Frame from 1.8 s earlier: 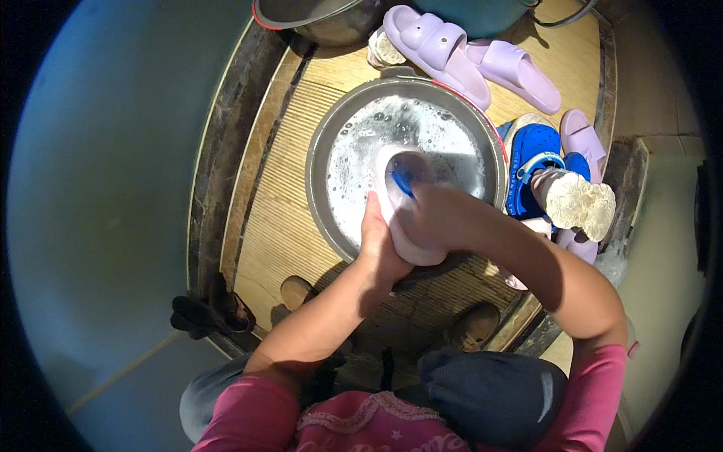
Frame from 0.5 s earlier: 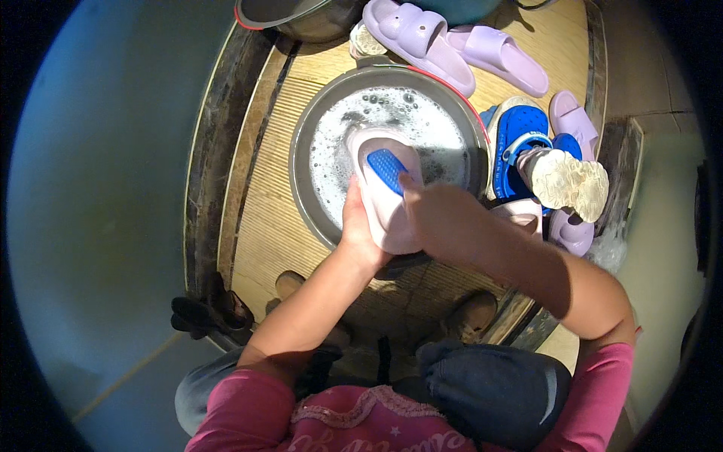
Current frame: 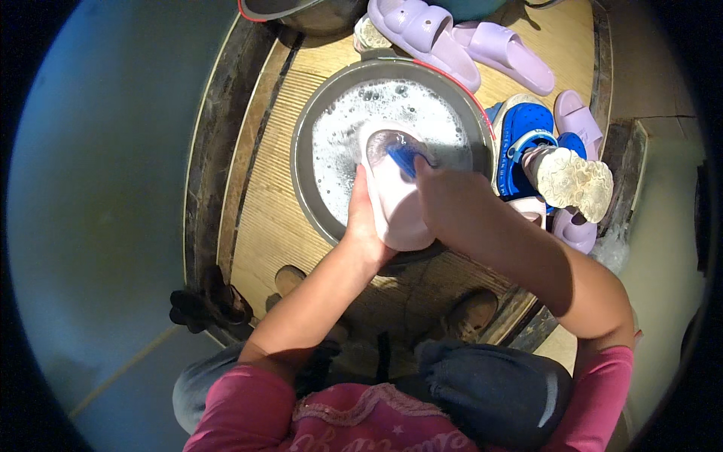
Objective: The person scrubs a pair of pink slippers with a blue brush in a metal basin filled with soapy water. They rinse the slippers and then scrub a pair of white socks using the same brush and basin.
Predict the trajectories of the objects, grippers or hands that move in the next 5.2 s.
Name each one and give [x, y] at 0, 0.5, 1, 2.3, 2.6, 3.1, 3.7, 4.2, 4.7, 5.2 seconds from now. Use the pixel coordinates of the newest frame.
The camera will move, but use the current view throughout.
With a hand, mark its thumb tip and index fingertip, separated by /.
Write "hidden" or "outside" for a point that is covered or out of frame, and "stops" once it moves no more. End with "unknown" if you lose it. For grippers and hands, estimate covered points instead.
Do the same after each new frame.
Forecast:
blue scrub brush: [407, 160] [399, 183] [403, 178] [631, 274] [615, 241] [608, 206] [618, 207] [622, 212] [485, 85] [455, 37]
pale pink slipper: [395, 190] [400, 194] [384, 175] [636, 238] [601, 238] [616, 192] stops
left hand: [365, 162]/[409, 156] [362, 165]/[418, 165] [364, 167]/[419, 173] [623, 254]/[620, 249] [583, 258]/[581, 235] [542, 201]/[536, 162] [484, 244]/[508, 222] [478, 247]/[528, 216] [414, 100]/[411, 49] [361, 78]/[357, 67]
right hand: [428, 197]/[427, 168] [420, 223]/[423, 199] [415, 211]/[408, 186] [596, 306]/[628, 280] [590, 273]/[614, 249] [588, 254]/[615, 221] [594, 243]/[624, 219] [596, 260]/[631, 222] [509, 156]/[517, 101] [470, 86]/[479, 85]

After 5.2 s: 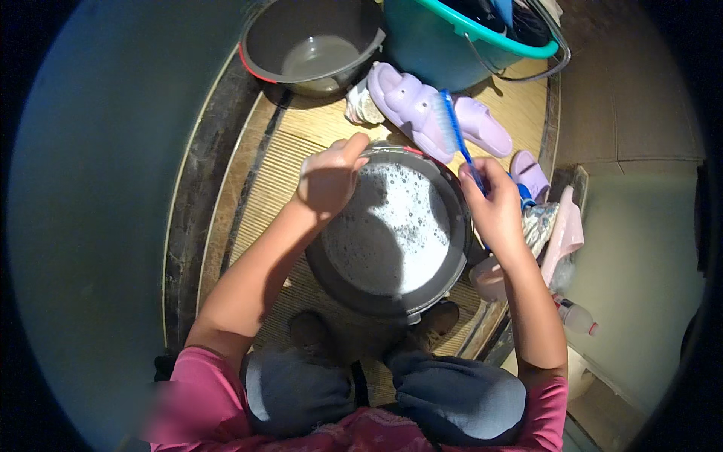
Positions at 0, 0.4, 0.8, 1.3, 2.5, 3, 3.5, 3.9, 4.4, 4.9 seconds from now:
blue scrub brush: [453, 131] [410, 93] [425, 94] [388, 244] [375, 250] [372, 249] [369, 248] [349, 232] [368, 254] hidden
lilac double-strap slipper: [411, 110] [399, 107] [392, 115] [393, 267] [392, 248] [386, 260] [385, 242] [381, 254] [386, 247] [389, 254]
gray basin with red rim strip and suds: [387, 232] [365, 233] stops
left hand: [364, 158]/[362, 148] [307, 184]/[301, 167] [323, 159]/[315, 144] [342, 229]/[405, 227] [343, 223]/[378, 227] [339, 226]/[377, 230] [334, 223]/[377, 214] [331, 232]/[368, 226] [326, 225]/[376, 217] [340, 224]/[379, 228]
right hand: [462, 176]/[467, 173] [410, 117]/[408, 121] [426, 137]/[420, 136] [417, 293]/[409, 272] [400, 279]/[386, 248] [368, 244]/[367, 239] [411, 290]/[393, 259] [363, 242]/[359, 224] [414, 300]/[395, 265] [386, 227]/[381, 207]

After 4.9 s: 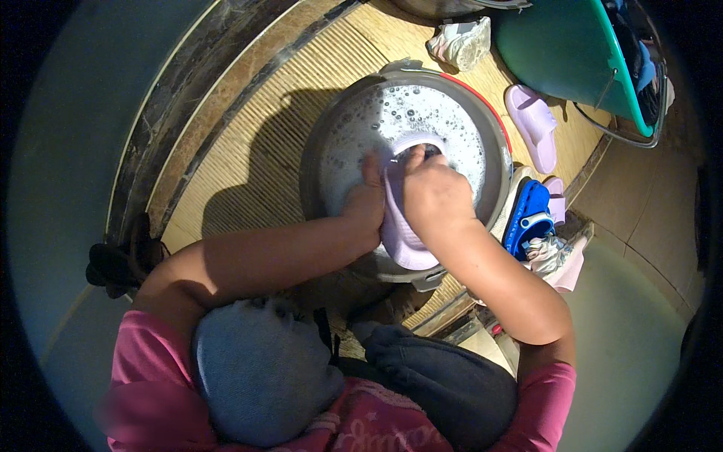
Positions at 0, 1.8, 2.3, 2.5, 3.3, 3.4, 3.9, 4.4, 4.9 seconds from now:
blue scrub brush: hidden hidden [423, 160] [406, 128] [416, 178] [404, 179] [411, 189] [413, 171] [443, 190]
left hand: [370, 151]/[402, 174] [384, 144]/[427, 166] [376, 136]/[419, 155] [375, 135]/[419, 154] [428, 219]/[395, 167] [431, 221]/[378, 160] [432, 221]/[386, 165] [427, 210]/[389, 157] [417, 203]/[408, 196]
right hand: [421, 179]/[423, 154] [426, 207]/[430, 177] [457, 225]/[454, 187] [437, 176]/[434, 148] [463, 238]/[451, 198] [447, 244]/[434, 200] [458, 241]/[447, 203] [456, 229]/[447, 191] [474, 244]/[471, 208]

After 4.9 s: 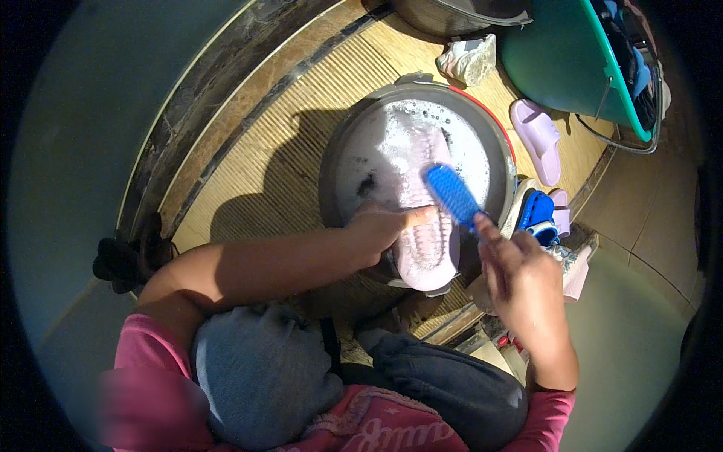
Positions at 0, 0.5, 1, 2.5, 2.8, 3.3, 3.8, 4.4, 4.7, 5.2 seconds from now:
blue scrub brush: [455, 198] [436, 187] [431, 152] [418, 243] [453, 185] [436, 262] [422, 258] [445, 262] [441, 196] [443, 179]
lilac double-strap slipper: [426, 209] [408, 216] [410, 215] [412, 216] [418, 219] [422, 212] [419, 211] [413, 219] stops
left hand: [430, 213]/[421, 207] [419, 203]/[418, 208] [419, 208]/[412, 200] [389, 165]/[396, 182] [396, 157]/[421, 184] [381, 163]/[441, 184] [379, 169]/[435, 187] stops
right hand: [484, 249]/[482, 214] [453, 241]/[456, 207] [445, 200]/[443, 168] [453, 289]/[448, 255] [466, 223]/[467, 196] [452, 323]/[459, 281] [429, 325]/[441, 284] [444, 324]/[459, 286] [444, 252]/[453, 221] [452, 235]/[457, 206]

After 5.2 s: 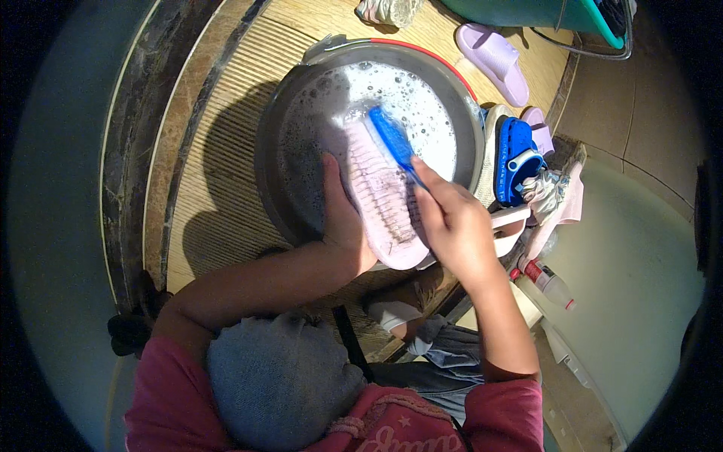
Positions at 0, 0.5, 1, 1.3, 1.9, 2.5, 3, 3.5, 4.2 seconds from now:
blue scrub brush: [394, 142] [385, 127] [351, 156] [373, 195] [387, 141] [389, 111] [401, 124] [375, 101] [429, 126]
lilac double-strap slipper: [383, 192] [381, 194] [380, 179] [382, 185] [366, 183] [375, 181] [384, 183] [385, 180] [378, 183]
left hand: [319, 156]/[386, 149] [326, 152]/[388, 145] [321, 156]/[392, 149] [316, 155]/[398, 144] [339, 150]/[400, 165] [384, 159]/[366, 152] [394, 178]/[357, 157] [399, 191]/[369, 166] [374, 164]/[365, 146]
right hand: [423, 199]/[419, 166] [403, 176]/[403, 145] [389, 216]/[382, 180] [412, 251]/[401, 210] [412, 193]/[408, 163] [419, 169]/[412, 134] [409, 141]/[406, 116] [405, 144]/[405, 116] [446, 177]/[450, 144]

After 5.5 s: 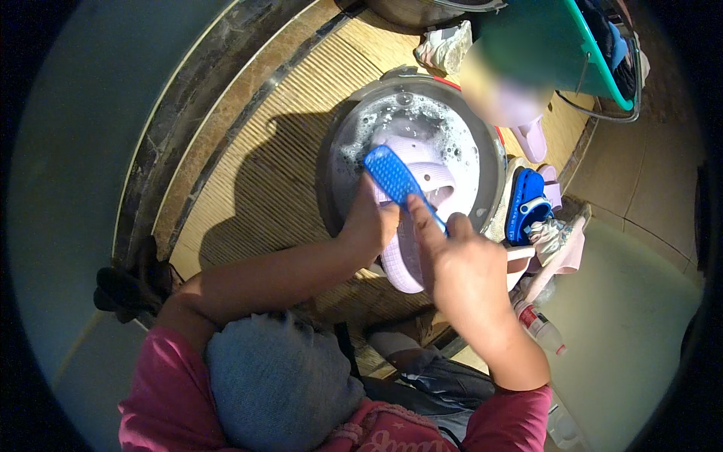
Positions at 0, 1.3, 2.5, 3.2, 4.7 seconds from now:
blue scrub brush: [396, 181] [427, 143] [424, 138] [450, 157] [418, 222]
left hand: [403, 187]/[398, 165] [418, 193]/[406, 173] [424, 190]/[403, 171] [395, 156]/[421, 170] [393, 158]/[416, 170]
right hand: [434, 237]/[419, 195] [452, 182]/[450, 162] [452, 184]/[450, 158] [454, 203]/[462, 178] [441, 274]/[437, 240]

